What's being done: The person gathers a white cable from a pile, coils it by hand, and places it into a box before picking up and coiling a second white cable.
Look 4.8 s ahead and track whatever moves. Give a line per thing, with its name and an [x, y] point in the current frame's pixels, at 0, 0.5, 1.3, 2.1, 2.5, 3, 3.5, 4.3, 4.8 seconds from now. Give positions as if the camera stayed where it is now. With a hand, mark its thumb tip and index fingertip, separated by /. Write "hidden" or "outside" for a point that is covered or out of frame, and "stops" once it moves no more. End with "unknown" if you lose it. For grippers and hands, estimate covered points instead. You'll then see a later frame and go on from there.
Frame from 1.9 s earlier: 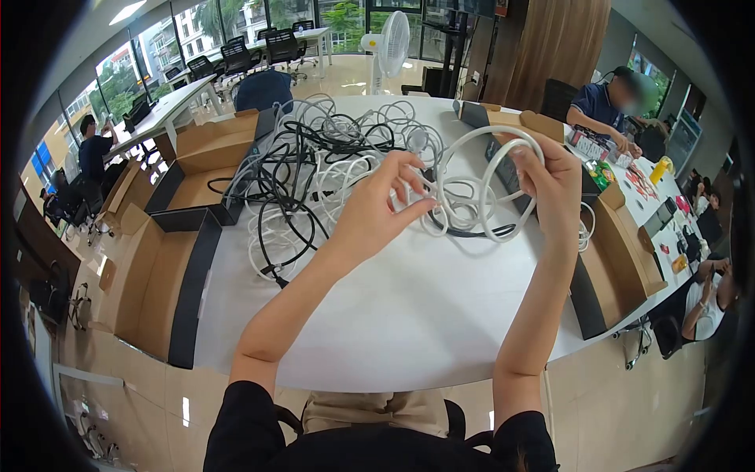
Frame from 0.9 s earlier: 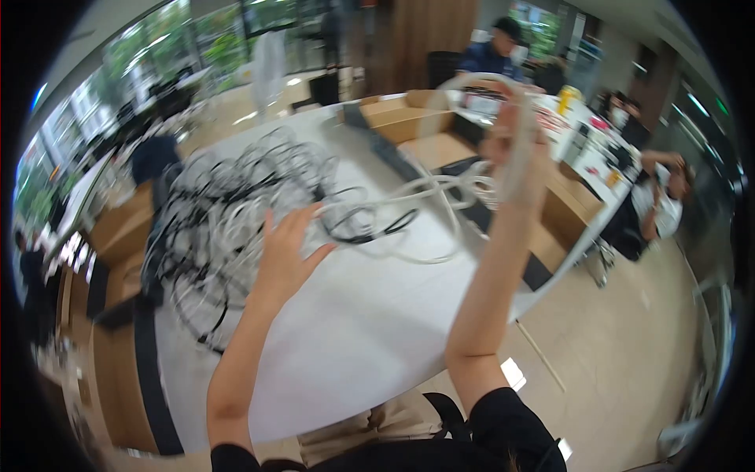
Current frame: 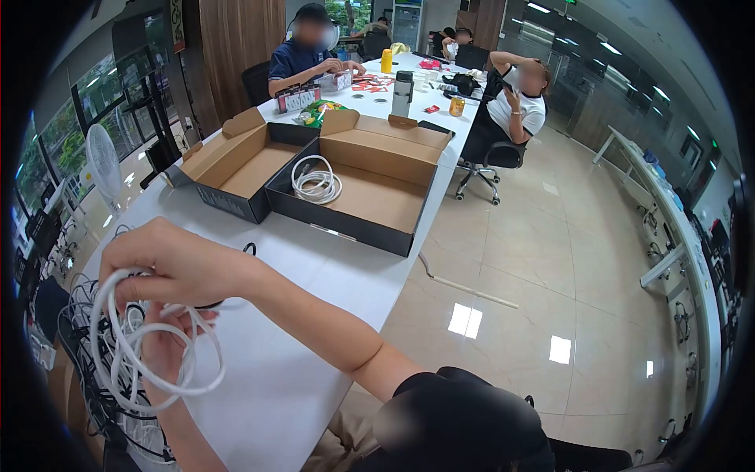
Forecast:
thick white cable: [147, 336] [169, 273] [117, 280] [127, 312] [110, 300] [98, 316] [104, 314] hidden [61, 338]
left hand: [150, 300]/[177, 278] [84, 325]/[76, 272] [68, 317]/[72, 296] [83, 331]/[75, 291] [83, 322]/[98, 304] [61, 331]/[63, 308] [62, 325]/[76, 328] unknown
right hand: [124, 303]/[116, 297] [192, 212]/[168, 203] [161, 286]/[131, 242] [127, 250]/[110, 246] [116, 235]/[103, 218] [104, 278]/[89, 239] [113, 227]/[98, 270] [142, 307]/[120, 273] [106, 292]/[102, 292]

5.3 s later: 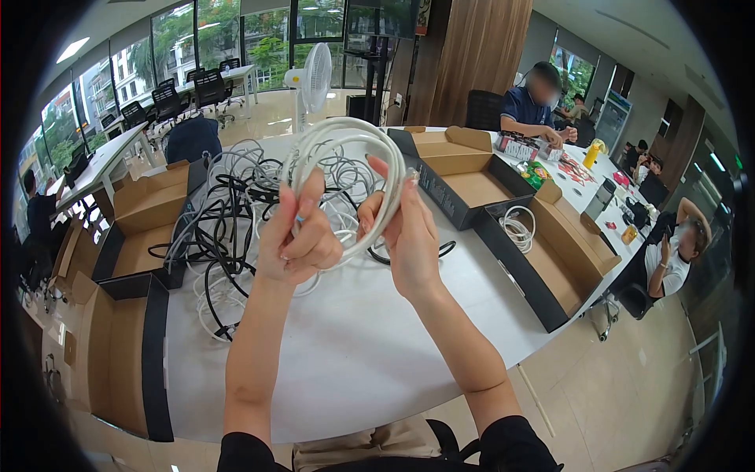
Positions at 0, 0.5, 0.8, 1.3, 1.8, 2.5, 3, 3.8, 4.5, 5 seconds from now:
thick white cable: [342, 189] [370, 242] [379, 272] [385, 265] [356, 225] [199, 160] [367, 226] [240, 176] [350, 188] [398, 267]
left hand: [277, 182]/[300, 211] [244, 179]/[367, 234] [337, 183]/[370, 261] [369, 218]/[367, 263] [260, 171]/[272, 211] [122, 185]/[127, 198] [264, 173]/[270, 208] [168, 199]/[183, 191] [305, 272]/[341, 230] [357, 381]/[425, 299]
right hand: [418, 175]/[371, 164] [398, 196]/[396, 217] [378, 241]/[388, 231] [374, 254]/[377, 228] [435, 179]/[340, 215] [354, 200]/[341, 198] [571, 170]/[573, 141] [343, 223]/[334, 198] [462, 164]/[418, 135] [411, 216]/[406, 222]

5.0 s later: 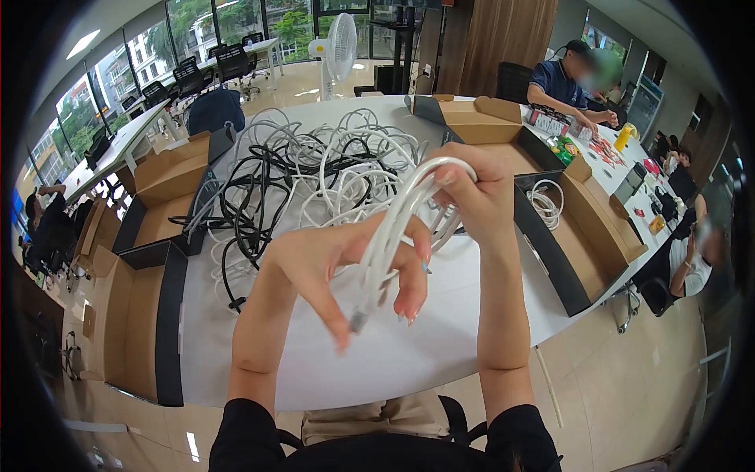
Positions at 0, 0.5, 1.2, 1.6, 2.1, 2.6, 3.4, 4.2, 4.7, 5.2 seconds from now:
thick white cable: [407, 224] [412, 203] [377, 198] [405, 181] [298, 171] [119, 226] [83, 202] [194, 150] [376, 186] [493, 277]
left hand: [353, 349]/[435, 262] [391, 193]/[426, 218] [290, 189]/[340, 199] [326, 187]/[390, 218] [153, 167]/[197, 224] unknown
right hand: [424, 171]/[419, 178] [414, 170]/[419, 166] [426, 182]/[406, 208] [465, 149]/[438, 168] [361, 202]/[362, 178] [293, 139]/[309, 137] [397, 64]/[404, 84] [633, 28]/[598, 19] [714, 127]/[696, 111] [725, 191]/[717, 181]

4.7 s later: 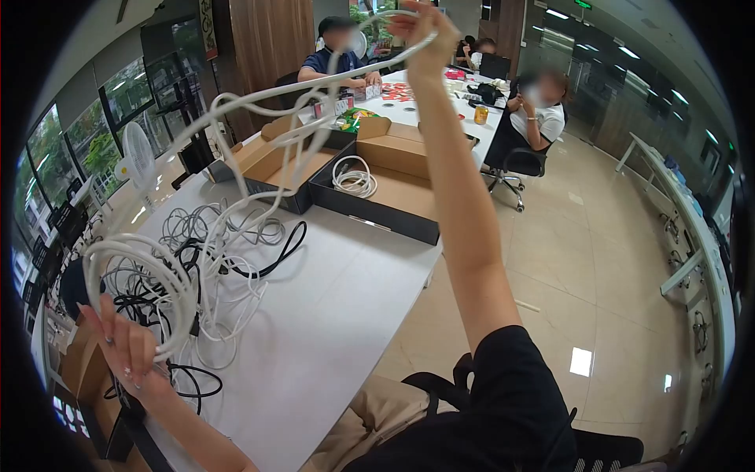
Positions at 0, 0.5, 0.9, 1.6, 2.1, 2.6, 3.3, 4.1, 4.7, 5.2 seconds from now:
thick white cable: [139, 295] [239, 295] [99, 295] [85, 326] [159, 311] [186, 293] [97, 348] [205, 296] [370, 321] [370, 311]
left hand: [86, 308]/[108, 331] [158, 311]/[194, 341] [64, 349]/[92, 359] unknown
right hand: [430, 2]/[407, 6] [486, 41]/[475, 41] [315, 198]/[297, 169] [313, 266]/[306, 261] [309, 132]/[306, 146] [330, 133]/[329, 149] [316, 415]/[240, 359] [460, 172]/[459, 158] [588, 196]/[546, 194] [642, 264]/[647, 258]

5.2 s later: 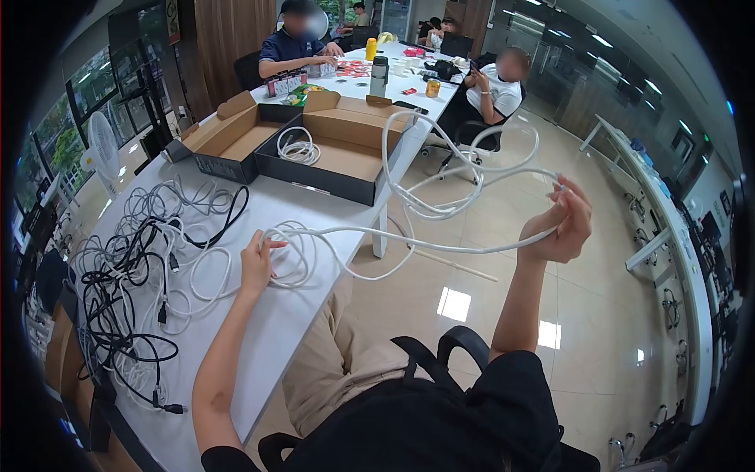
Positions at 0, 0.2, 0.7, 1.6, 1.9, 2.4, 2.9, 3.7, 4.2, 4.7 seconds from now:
thick white cable: [290, 254] [262, 240] [218, 230] [211, 225] [208, 222] [208, 224] [174, 203] [105, 215] [127, 224] [60, 287]
left hand: [268, 237]/[266, 230] [243, 230]/[239, 221] [201, 227]/[201, 221] [189, 224]/[188, 217] [189, 224]/[189, 215] [190, 223]/[191, 217] [161, 209]/[166, 216] [70, 237]/[83, 218] [82, 240]/[99, 205] unknown
right hand: [564, 199]/[570, 193] [555, 208]/[557, 203] [451, 206]/[457, 209] [460, 281]/[461, 276] [474, 292]/[470, 282] [538, 252]/[535, 248] [496, 154]/[491, 143] [239, 163]/[235, 137] [157, 222]/[149, 216] [163, 194]/[160, 194]

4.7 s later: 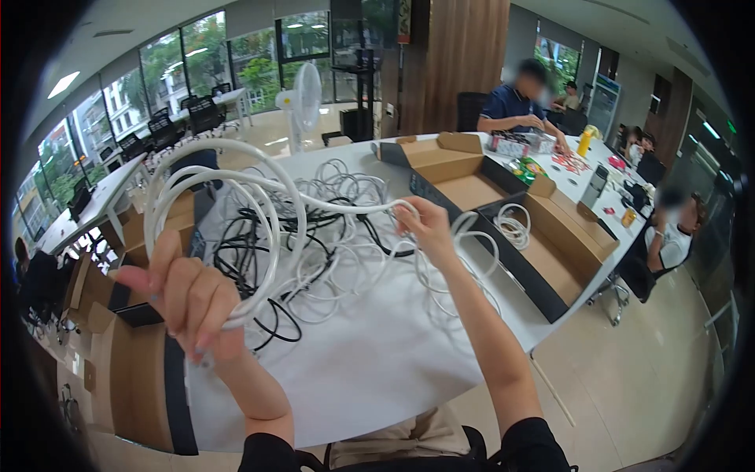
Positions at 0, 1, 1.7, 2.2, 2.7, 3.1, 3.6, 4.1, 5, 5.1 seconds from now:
thick white cable: [224, 234] [280, 188] [294, 184] [368, 217] [366, 226] [383, 226] [385, 275] [347, 237] [300, 217] [301, 215]
left hand: [122, 260]/[154, 276] [324, 221]/[326, 211] [256, 188]/[279, 203] [369, 231]/[383, 234] [329, 257]/[362, 280] [316, 242]/[349, 279] [354, 250]/[391, 278] [229, 252]/[261, 305] [226, 218]/[252, 256] [230, 220]/[260, 262]
right hand: [398, 211]/[393, 208] [376, 288]/[381, 275] [385, 281]/[384, 260] [408, 241]/[417, 218] [401, 175]/[385, 155] [381, 206]/[381, 174] [364, 268]/[384, 236] [430, 256]/[380, 232] [413, 293]/[415, 272] [394, 297]/[392, 280]

